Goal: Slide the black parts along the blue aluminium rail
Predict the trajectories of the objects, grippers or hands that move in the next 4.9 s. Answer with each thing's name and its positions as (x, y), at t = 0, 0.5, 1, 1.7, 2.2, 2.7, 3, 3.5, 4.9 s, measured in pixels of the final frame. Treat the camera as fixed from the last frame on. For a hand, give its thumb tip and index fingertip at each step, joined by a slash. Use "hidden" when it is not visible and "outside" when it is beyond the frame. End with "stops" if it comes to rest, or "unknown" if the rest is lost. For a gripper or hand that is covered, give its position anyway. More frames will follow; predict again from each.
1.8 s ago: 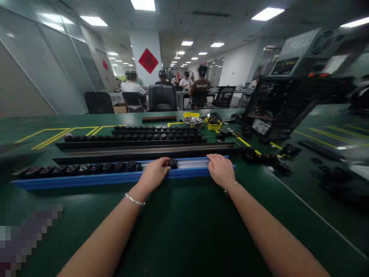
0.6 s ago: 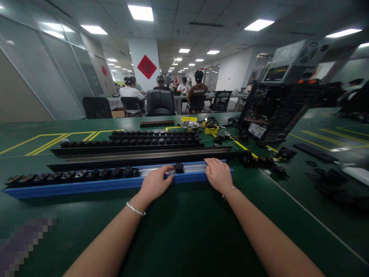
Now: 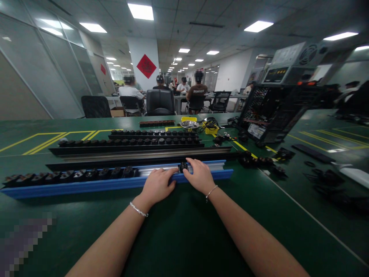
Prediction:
small black plastic part: (184, 166) (186, 167) (188, 167) (192, 166) (195, 166) (199, 166) (202, 166) (203, 166) (210, 164)
right hand: (185, 169)/(186, 159) (182, 168)/(184, 162) (185, 168)/(185, 164) (189, 167)/(190, 166) (192, 167)/(193, 166) (196, 167)/(198, 165) (199, 166)/(200, 166) (200, 167)/(200, 165) (207, 166)/(207, 161)

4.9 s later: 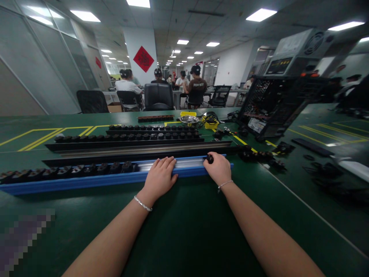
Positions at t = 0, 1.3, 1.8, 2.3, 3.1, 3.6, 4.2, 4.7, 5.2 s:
small black plastic part: (210, 158) (216, 158) (217, 158) (218, 158) (222, 158) (223, 158) (227, 158) (230, 157) (235, 157)
right hand: (207, 160)/(207, 155) (212, 160)/(213, 156) (214, 160)/(214, 156) (213, 159)/(216, 155) (218, 160)/(218, 155) (217, 159)/(223, 154) (222, 159)/(224, 154) (224, 159)/(226, 154) (230, 158)/(232, 155)

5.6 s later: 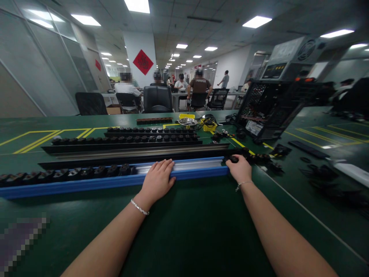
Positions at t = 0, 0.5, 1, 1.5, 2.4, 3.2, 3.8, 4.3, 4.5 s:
small black plastic part: (234, 159) (269, 166) (267, 165) hidden hidden hidden hidden hidden hidden
small black plastic part: (125, 169) (125, 169) (125, 169) (125, 169) (127, 169) (131, 169) (138, 168) (143, 168) (144, 167)
left hand: (174, 177)/(175, 162) (174, 177)/(175, 163) (174, 177)/(175, 163) (174, 177)/(176, 163) (126, 171)/(126, 164) (129, 170)/(133, 164) (135, 170)/(139, 163) (141, 170)/(145, 162) (143, 170)/(146, 162)
right hand: (228, 161)/(231, 157) (263, 169)/(268, 164) (264, 168)/(269, 163) (224, 158)/(220, 149) (202, 165)/(199, 158) stops

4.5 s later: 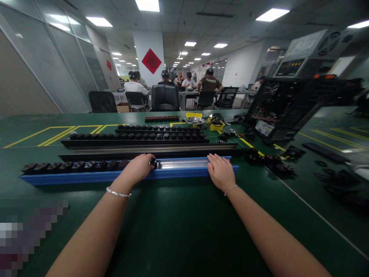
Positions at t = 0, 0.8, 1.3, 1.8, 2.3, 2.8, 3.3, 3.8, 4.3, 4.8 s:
small black plastic part: (153, 163) (162, 162) (165, 162) (166, 162) (168, 162) (170, 162) (170, 163) (173, 163) stops
left hand: (151, 166)/(154, 158) (162, 165)/(164, 158) (164, 165)/(166, 158) (165, 164)/(167, 158) (166, 164)/(168, 158) (169, 164)/(170, 157) (171, 167)/(166, 159) (171, 168)/(170, 164) stops

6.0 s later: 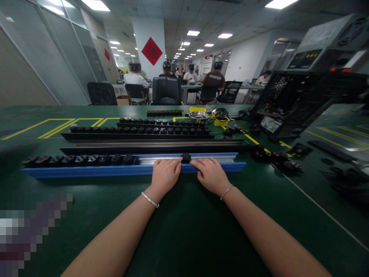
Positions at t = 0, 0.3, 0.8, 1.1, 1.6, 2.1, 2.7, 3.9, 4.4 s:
small black plastic part: (186, 158) (189, 158) (191, 158) (195, 158) (197, 158) (202, 158) (206, 157) (215, 157) (219, 157)
right hand: (199, 171)/(190, 163) (201, 171)/(192, 163) (203, 170)/(194, 163) (205, 170)/(198, 163) (206, 169)/(200, 163) (210, 168)/(204, 163) (212, 167)/(208, 164) (211, 158)/(213, 154) (215, 157)/(217, 154)

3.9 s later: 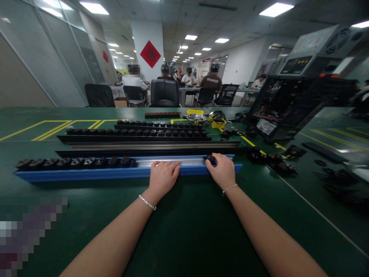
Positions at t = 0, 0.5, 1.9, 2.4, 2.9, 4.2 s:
small black plastic part: (212, 159) (216, 159) (221, 159) (224, 160) (227, 159) (235, 159)
right hand: (208, 160)/(210, 156) (212, 159)/(213, 156) (218, 160)/(220, 156) (220, 160)/(222, 156) (224, 159)/(226, 156) (230, 159)/(232, 156)

